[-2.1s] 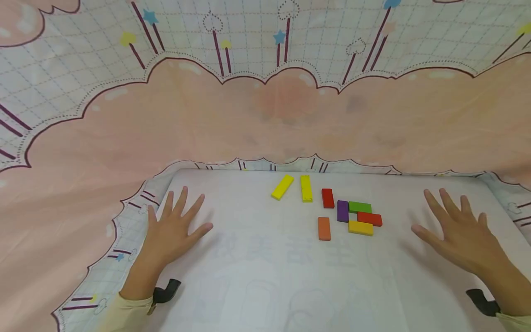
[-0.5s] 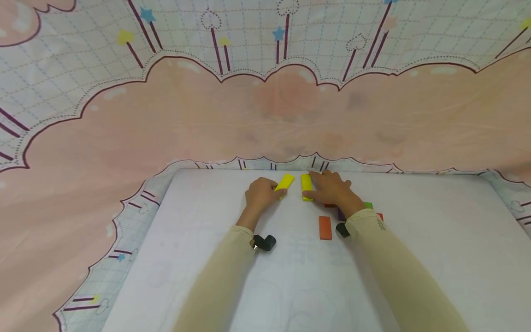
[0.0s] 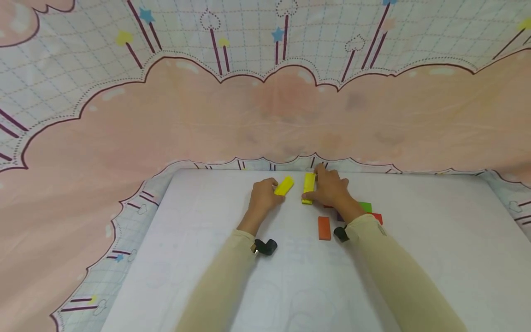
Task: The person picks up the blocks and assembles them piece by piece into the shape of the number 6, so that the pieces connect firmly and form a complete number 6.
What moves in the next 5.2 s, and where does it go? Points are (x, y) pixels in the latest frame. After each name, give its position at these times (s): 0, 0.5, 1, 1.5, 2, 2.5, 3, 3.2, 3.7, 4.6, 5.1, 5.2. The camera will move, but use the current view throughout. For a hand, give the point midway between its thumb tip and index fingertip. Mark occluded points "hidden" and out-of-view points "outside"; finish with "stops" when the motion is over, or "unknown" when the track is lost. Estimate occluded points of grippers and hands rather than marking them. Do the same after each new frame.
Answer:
long bright yellow block: (284, 188) (276, 213) (270, 228) (268, 227) (270, 226) (273, 223) (274, 221) stops
long bright yellow block: (309, 187) (307, 191) (292, 197) (284, 198) (284, 197) (283, 193) stops
left hand: (276, 192) (274, 210) (267, 219) (265, 220) (262, 227) (265, 224) (266, 222) (266, 222) (267, 221) (268, 219) (268, 217) (267, 212)
right hand: (304, 185) (301, 183) (289, 191) (282, 192) (283, 195) (283, 191) (282, 190) (282, 190) (282, 190) (282, 188) (284, 186) (286, 185)

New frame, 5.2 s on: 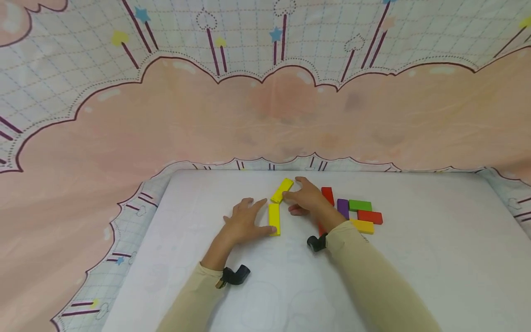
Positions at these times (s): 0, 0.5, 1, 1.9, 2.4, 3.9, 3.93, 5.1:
orange block: (321, 230) (321, 230) (321, 230) (325, 230) (316, 233) (290, 238) stops
left hand: (265, 214) (274, 196) stops
right hand: (285, 186) (304, 197) (317, 220) (320, 228) (310, 227) (288, 234) stops

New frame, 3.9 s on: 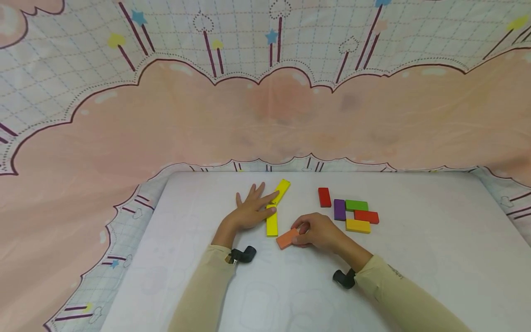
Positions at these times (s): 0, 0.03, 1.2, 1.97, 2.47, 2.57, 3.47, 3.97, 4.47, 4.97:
right hand: (285, 235) (285, 235) (286, 235) (287, 234) (287, 234) (287, 234) (295, 218) (315, 193) (319, 195) (320, 198)

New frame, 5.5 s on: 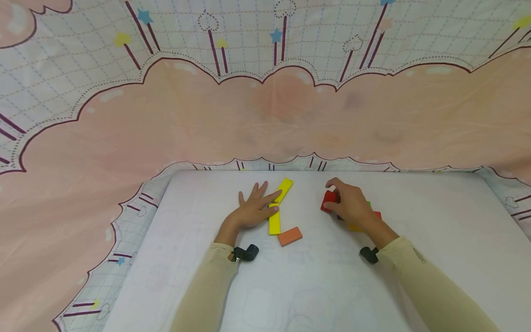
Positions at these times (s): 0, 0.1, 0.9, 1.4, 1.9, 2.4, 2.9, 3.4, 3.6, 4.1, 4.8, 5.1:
red block: (329, 201) (327, 204) (322, 223) (322, 232) (319, 238) stops
right hand: (320, 198) (318, 200) (313, 221) (309, 227) (308, 233) (307, 236) (306, 234) (307, 234) (308, 237) (308, 236) (309, 237) (313, 236)

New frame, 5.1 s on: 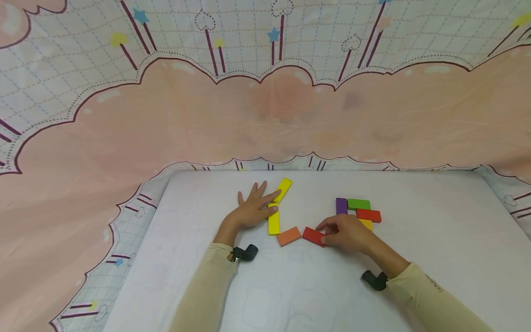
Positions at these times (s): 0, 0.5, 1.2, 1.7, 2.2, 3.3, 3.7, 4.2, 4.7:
short golden yellow block: (365, 225) (365, 225) (365, 225) (365, 225) (359, 225) (359, 238) (356, 243) (345, 249) (338, 253)
right hand: (313, 236) (312, 236) (320, 229) (350, 221) (354, 225) (351, 237) (342, 238) (335, 245) (330, 248)

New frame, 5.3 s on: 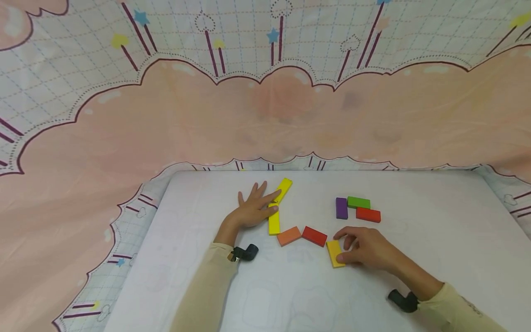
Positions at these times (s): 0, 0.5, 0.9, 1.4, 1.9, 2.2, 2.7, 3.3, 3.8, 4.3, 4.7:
red block: (368, 215) (368, 215) (368, 215) (368, 215) (368, 215) (368, 215) (368, 215) (368, 215) (370, 217) (365, 222) (360, 234)
right hand: (329, 251) (330, 255) (330, 254) (330, 254) (330, 254) (333, 246) (356, 218) (369, 217) (368, 219) (360, 218) (352, 235)

